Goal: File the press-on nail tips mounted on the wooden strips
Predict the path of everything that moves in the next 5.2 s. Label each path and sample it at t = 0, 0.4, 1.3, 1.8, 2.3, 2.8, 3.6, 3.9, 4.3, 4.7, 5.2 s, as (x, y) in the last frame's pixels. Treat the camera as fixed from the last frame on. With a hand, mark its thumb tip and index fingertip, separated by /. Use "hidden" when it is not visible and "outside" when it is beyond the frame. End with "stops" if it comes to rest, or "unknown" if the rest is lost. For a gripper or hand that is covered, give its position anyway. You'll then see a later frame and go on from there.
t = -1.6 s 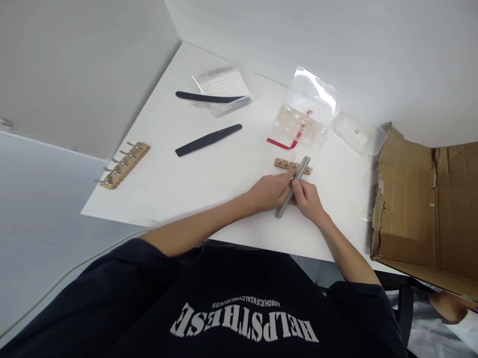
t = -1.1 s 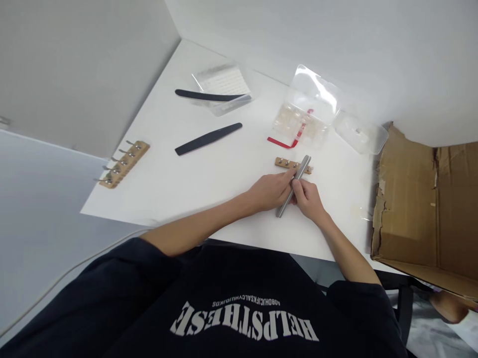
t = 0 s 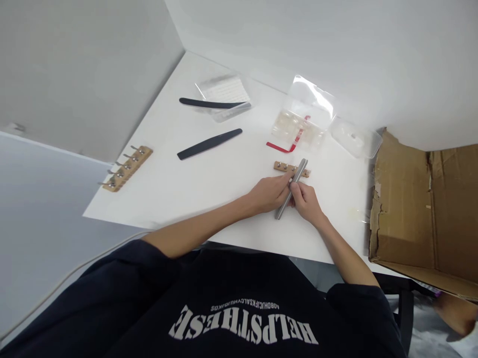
grey nail file: (291, 189) (293, 187) (293, 185) (292, 186) (292, 186) (296, 182) (301, 178) stops
left hand: (288, 186)/(291, 186) (289, 182)/(293, 181) (291, 180)/(285, 186) (291, 179)/(285, 186) (291, 179)/(286, 186) stops
right hand: (292, 183)/(291, 197) (296, 183)/(292, 197) (296, 183)/(290, 194) (296, 182)/(291, 193) (297, 181)/(292, 192) (298, 177)/(293, 188) (301, 175)/(294, 185) (299, 177)/(293, 186) (301, 176)/(295, 187) stops

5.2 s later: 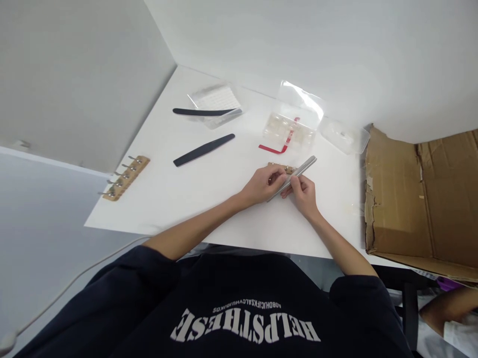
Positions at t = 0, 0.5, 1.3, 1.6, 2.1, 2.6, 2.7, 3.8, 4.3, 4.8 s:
grey nail file: (293, 178) (290, 181) (288, 185) (292, 180) (293, 181) (295, 180) (298, 178) (298, 178) (303, 174) (305, 174)
right hand: (294, 175)/(291, 186) (292, 176)/(290, 189) (291, 176)/(290, 191) (293, 175)/(290, 190) (296, 173)/(293, 190) (302, 169)/(296, 185) (302, 170)/(296, 185) (298, 176)/(296, 190) (300, 175)/(296, 188) (305, 171)/(300, 185)

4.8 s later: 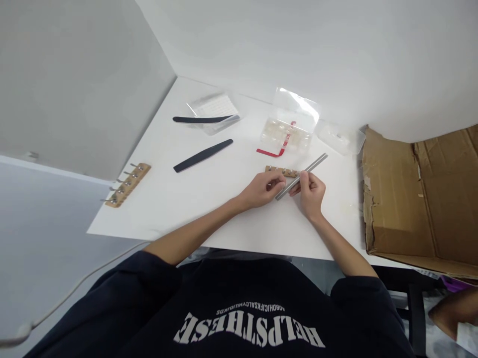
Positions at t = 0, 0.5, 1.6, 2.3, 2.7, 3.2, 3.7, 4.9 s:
grey nail file: (302, 176) (295, 181) (294, 180) (304, 177) (312, 177) (310, 176) stops
left hand: (285, 184)/(280, 190) (285, 183)/(280, 189) (288, 180)/(281, 183) (289, 180)/(277, 182) (290, 179)/(287, 182) (289, 181)/(283, 188) stops
right hand: (301, 173)/(297, 187) (300, 173)/(297, 187) (293, 179)/(288, 185) (296, 182)/(295, 180) (299, 182)/(297, 179) (299, 182)/(297, 178) (298, 182)/(295, 179) (302, 178)/(297, 177)

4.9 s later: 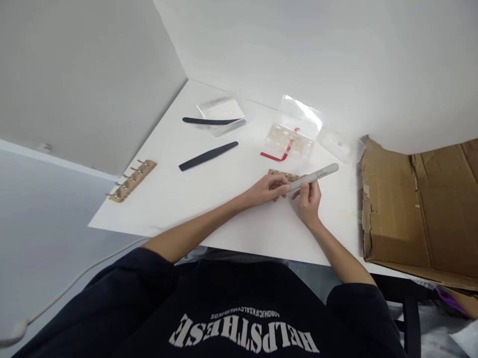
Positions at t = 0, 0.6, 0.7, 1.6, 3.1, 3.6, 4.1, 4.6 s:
grey nail file: (311, 178) (311, 177) (312, 177) (302, 194) (302, 179) (300, 178) (299, 179) (315, 175)
left hand: (293, 188)/(287, 193) (292, 189)/(290, 192) (292, 187)/(289, 190) (294, 186)/(285, 198) (286, 189)/(289, 186) (287, 190)/(291, 183) (287, 191)/(290, 185) (285, 179)/(285, 174)
right hand: (304, 183)/(299, 182) (306, 182)/(300, 182) (308, 182)/(301, 182) (286, 196)/(290, 187) (293, 180)/(294, 188) (291, 181)/(292, 188) (291, 180)/(290, 191) (313, 171)/(304, 185)

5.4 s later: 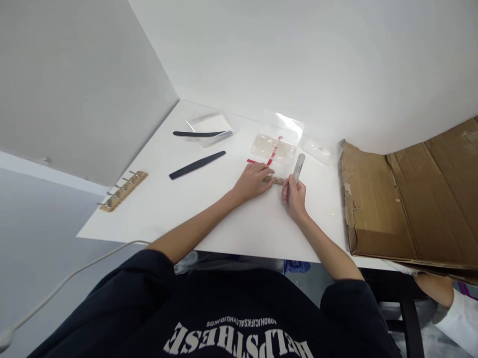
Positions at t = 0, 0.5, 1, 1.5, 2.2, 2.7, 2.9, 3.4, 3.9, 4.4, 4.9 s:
grey nail file: (295, 176) (294, 177) (294, 177) (294, 177) (297, 175) (318, 171) stops
left hand: (272, 179)/(273, 175) (273, 180)/(274, 176) (271, 180)/(272, 180) (270, 179)/(270, 181) (269, 168)/(271, 164) (286, 154)/(288, 156) (287, 155)/(286, 157) (289, 155)/(288, 158) (290, 151)/(286, 154) stops
right hand: (292, 174)/(285, 187) (291, 173)/(285, 187) (291, 173)/(285, 187) (290, 174)/(285, 187) (294, 173)/(287, 185) (318, 164)/(307, 175) (318, 163)/(307, 175) (317, 164)/(306, 176) stops

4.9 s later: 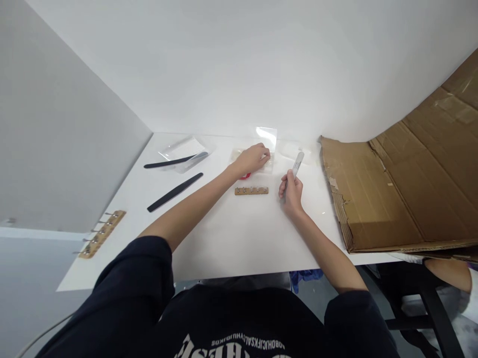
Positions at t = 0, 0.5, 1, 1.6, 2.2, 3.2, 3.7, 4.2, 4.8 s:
small clear press-on nail tip: hidden hidden hidden hidden hidden hidden (269, 156) (283, 176) (281, 185)
left hand: (268, 157)/(269, 160) (269, 161)/(269, 164) (268, 160)/(267, 162) (270, 162)/(268, 161) (270, 158)/(273, 158) (268, 162)/(267, 166) (269, 154)/(268, 157) (284, 173)/(281, 178) (282, 184)/(279, 189)

